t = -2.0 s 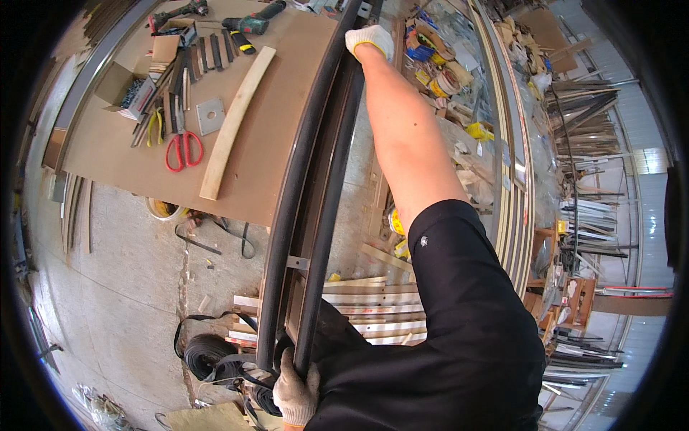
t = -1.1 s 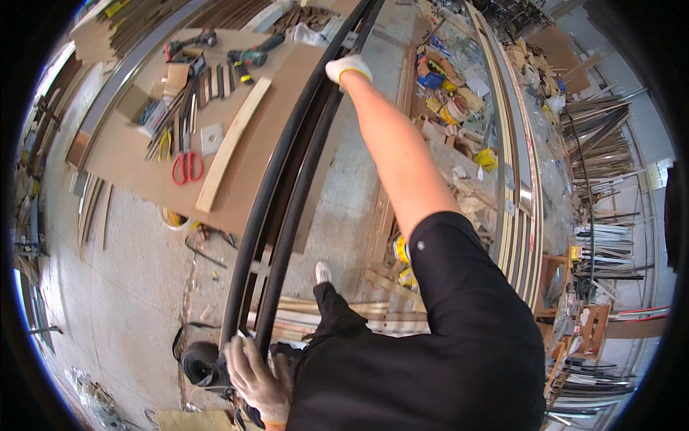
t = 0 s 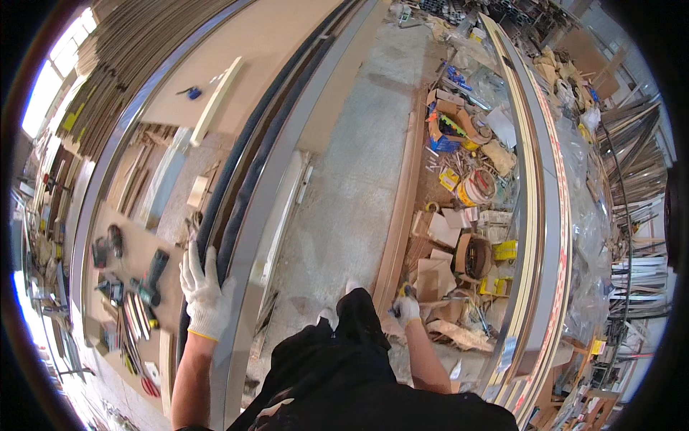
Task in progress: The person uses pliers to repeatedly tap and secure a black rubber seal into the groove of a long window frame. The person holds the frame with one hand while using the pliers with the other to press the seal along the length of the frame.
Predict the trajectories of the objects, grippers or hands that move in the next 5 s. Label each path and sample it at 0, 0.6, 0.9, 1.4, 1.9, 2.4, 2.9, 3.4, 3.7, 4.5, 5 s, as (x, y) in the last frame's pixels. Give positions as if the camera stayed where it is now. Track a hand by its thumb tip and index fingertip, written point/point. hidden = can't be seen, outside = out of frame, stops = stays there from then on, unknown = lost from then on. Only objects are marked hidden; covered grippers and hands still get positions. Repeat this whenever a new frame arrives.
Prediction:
pliers with yellow and black handles: (407, 293) (405, 113) (364, 51) (348, 42) (342, 39) (345, 26) (347, 27) (328, 10) (297, 40) (167, 314) outside
long black rubber seal strip: (256, 172) (305, 80) (324, 62) (309, 70) (295, 111) (306, 80) (314, 78) (270, 157) (197, 290) stops
left hand: (226, 283)/(207, 248) (301, 100)/(290, 81) (327, 79)/(312, 61) (339, 66)/(318, 60) (339, 61)/(320, 58) (344, 52)/(328, 41) (347, 43)/(336, 43) (342, 45)/(325, 47) (345, 32)/(331, 33) (230, 278)/(212, 285) (205, 423)/(189, 427)
right hand: (396, 308)/(397, 311) (417, 123)/(412, 119) (384, 50)/(371, 52) (363, 26)/(359, 36) (346, 29)/(351, 29) (348, 17)/(354, 19) (352, 19)/(355, 18) (337, 2)/(331, 6) (284, 3)/(274, 7) (185, 321)/(184, 323) outside

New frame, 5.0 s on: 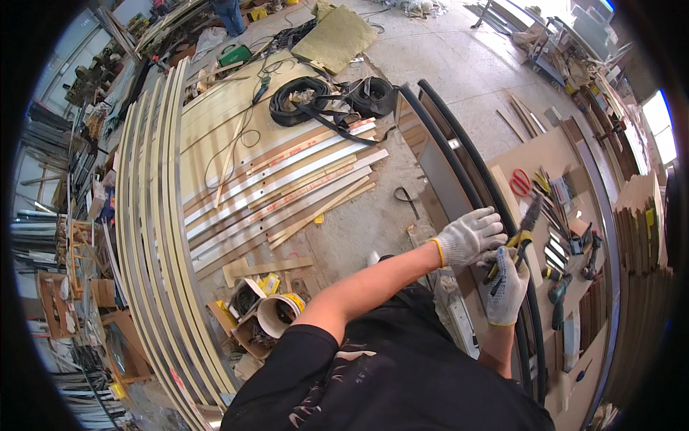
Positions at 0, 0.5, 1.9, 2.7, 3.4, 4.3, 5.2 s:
pliers with yellow and black handles: (520, 239) (499, 160) (500, 279) hidden hidden hidden (491, 323)
long black rubber seal strip: (463, 183) (436, 178) (429, 195) (435, 256) (435, 244) (428, 231) (479, 272)
left hand: (490, 255)/(505, 237) (407, 118)/(416, 103) (380, 123)/(388, 126) (382, 125)/(394, 130) (380, 129)/(396, 129) (382, 119)/(400, 121) (424, 158)/(461, 155)
right hand: (504, 250)/(499, 248) (474, 162)/(471, 155) (487, 262)/(501, 273) (473, 315)/(466, 325) (494, 294)/(490, 320) (502, 314)/(494, 333) (483, 300)/(486, 319)

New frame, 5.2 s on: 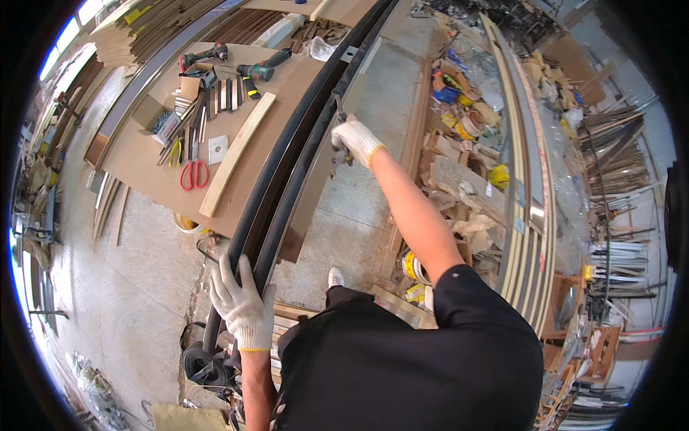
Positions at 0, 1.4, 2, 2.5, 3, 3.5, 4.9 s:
pliers with yellow and black handles: (341, 117) (439, 76) outside outside outside outside outside
long black rubber seal strip: (306, 159) (306, 159) (396, 0) outside outside outside (229, 175)
left hand: (269, 287)/(240, 258) (381, 17)/(377, 5) (396, 4)/outside (400, 4)/outside (399, 6)/outside (402, 2)/outside (392, 6)/(383, 6)
right hand: (332, 139)/(336, 124) (439, 79)/(439, 83) outside/(414, 1) outside outside outside outside/(389, 4)

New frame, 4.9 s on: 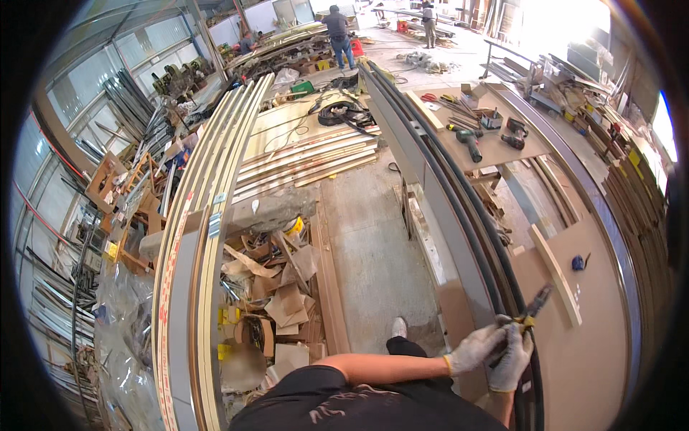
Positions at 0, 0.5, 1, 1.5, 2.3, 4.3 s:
pliers with yellow and black handles: (524, 321) (397, 172) (363, 106) (375, 74) (411, 92) hidden
long black rubber seal strip: (472, 232) (472, 232) (472, 232) (472, 232) (375, 95) (375, 108)
left hand: (502, 336)/(510, 326) (386, 187)/(394, 195) (354, 112)/(360, 117) (360, 90)/(363, 91) (361, 86)/(371, 85) (356, 84)/(366, 87)
right hand: (515, 325)/(507, 320) (400, 175)/(402, 185) (357, 112)/(357, 112) (367, 78)/(370, 77) (405, 95)/(407, 96) (408, 135)/(407, 150)

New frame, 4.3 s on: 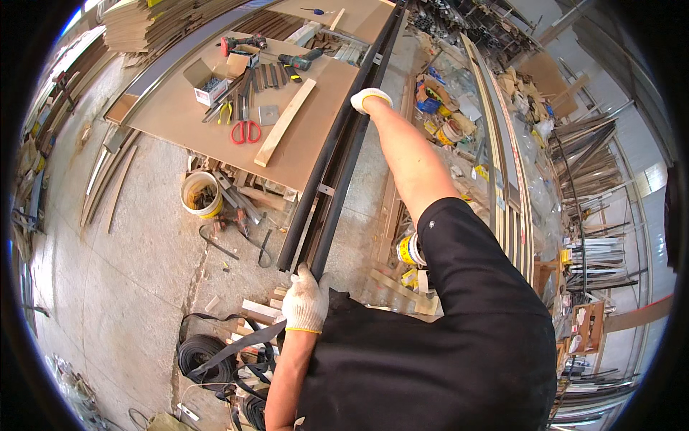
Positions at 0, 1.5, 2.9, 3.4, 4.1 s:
pliers with yellow and black handles: hidden hidden (398, 147) (430, 120) (422, 45)
long black rubber seal strip: (347, 172) (351, 162) (277, 124) stops
left hand: (326, 276)/(300, 269) (323, 292)/(301, 287) (364, 106)/(362, 80) (389, 58)/(390, 43) (401, 28)/(400, 19)
right hand: (354, 102)/(364, 99) (362, 94)/(376, 94) (400, 151)/(396, 155) (430, 125)/(427, 126) (430, 49)/(425, 49)

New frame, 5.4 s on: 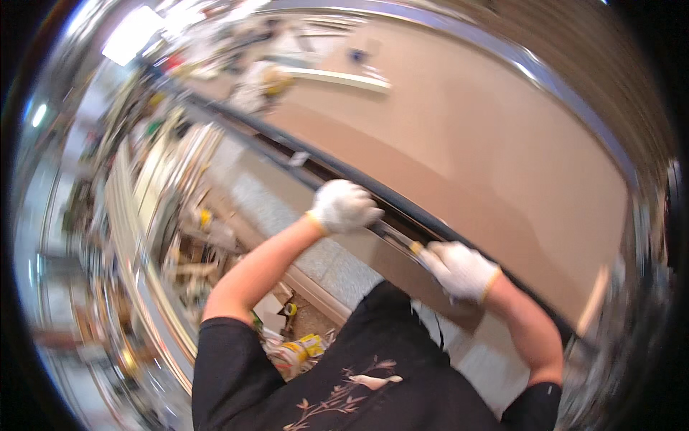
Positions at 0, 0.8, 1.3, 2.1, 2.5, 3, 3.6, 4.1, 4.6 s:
pliers with yellow and black handles: (412, 247) (457, 277) (473, 283) (387, 191) (249, 164) (185, 163) (161, 124) (163, 81) (189, 79)
long black rubber seal strip: (293, 170) (304, 185) (298, 188) (330, 134) (330, 134) (330, 134) (330, 134) (330, 134) (173, 97)
left hand: (370, 216)/(360, 213) (410, 237)/(398, 241) (428, 243)/(416, 249) (453, 254)/(453, 249) (303, 230)/(305, 224) (198, 218)/(202, 219) (169, 153)/(171, 152) (159, 104)/(159, 101) (165, 98)/(168, 92)
right hand: (419, 254)/(433, 269) (468, 286)/(478, 291) (483, 294)/(493, 295) (389, 204)/(386, 214) (250, 178)/(254, 184) (183, 168)/(193, 166) (157, 127)/(163, 128) (162, 87)/(163, 84) (186, 84)/(190, 80)

